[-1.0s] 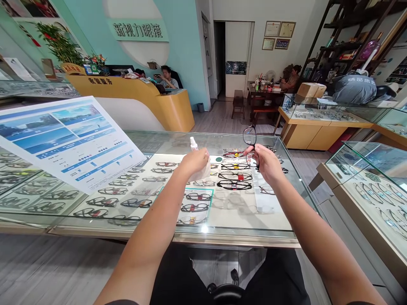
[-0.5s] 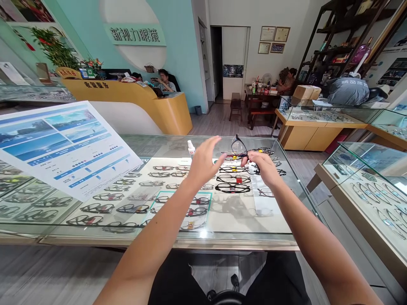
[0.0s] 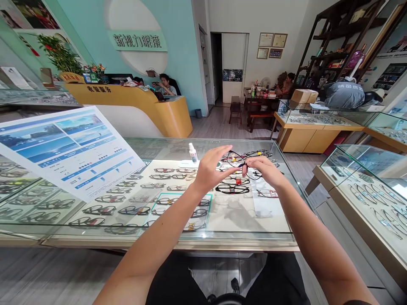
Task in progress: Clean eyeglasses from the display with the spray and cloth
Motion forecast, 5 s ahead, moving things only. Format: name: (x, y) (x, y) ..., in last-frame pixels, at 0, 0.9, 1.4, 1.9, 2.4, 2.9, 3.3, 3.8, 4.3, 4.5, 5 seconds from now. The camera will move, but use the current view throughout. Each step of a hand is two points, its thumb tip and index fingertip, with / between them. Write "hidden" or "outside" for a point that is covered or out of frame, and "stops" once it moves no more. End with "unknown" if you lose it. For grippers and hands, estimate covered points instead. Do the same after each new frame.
dark-framed eyeglasses with blue temple tips: (244, 165) (251, 107) (255, 108) (255, 105) (255, 107) stops
left hand: (239, 170)/(233, 149) (246, 116)/(223, 100) (243, 115)/(232, 100) (242, 113)/(227, 98) (238, 113)/(229, 100) (239, 114)/(231, 102) (245, 117)/(230, 108) (244, 118)/(229, 106) stops
right hand: (246, 163)/(245, 176) (269, 118)/(278, 103) (273, 119)/(281, 106) (274, 117)/(281, 104) (276, 118)/(281, 105) (277, 119)/(281, 106) (278, 118)/(279, 107) stops

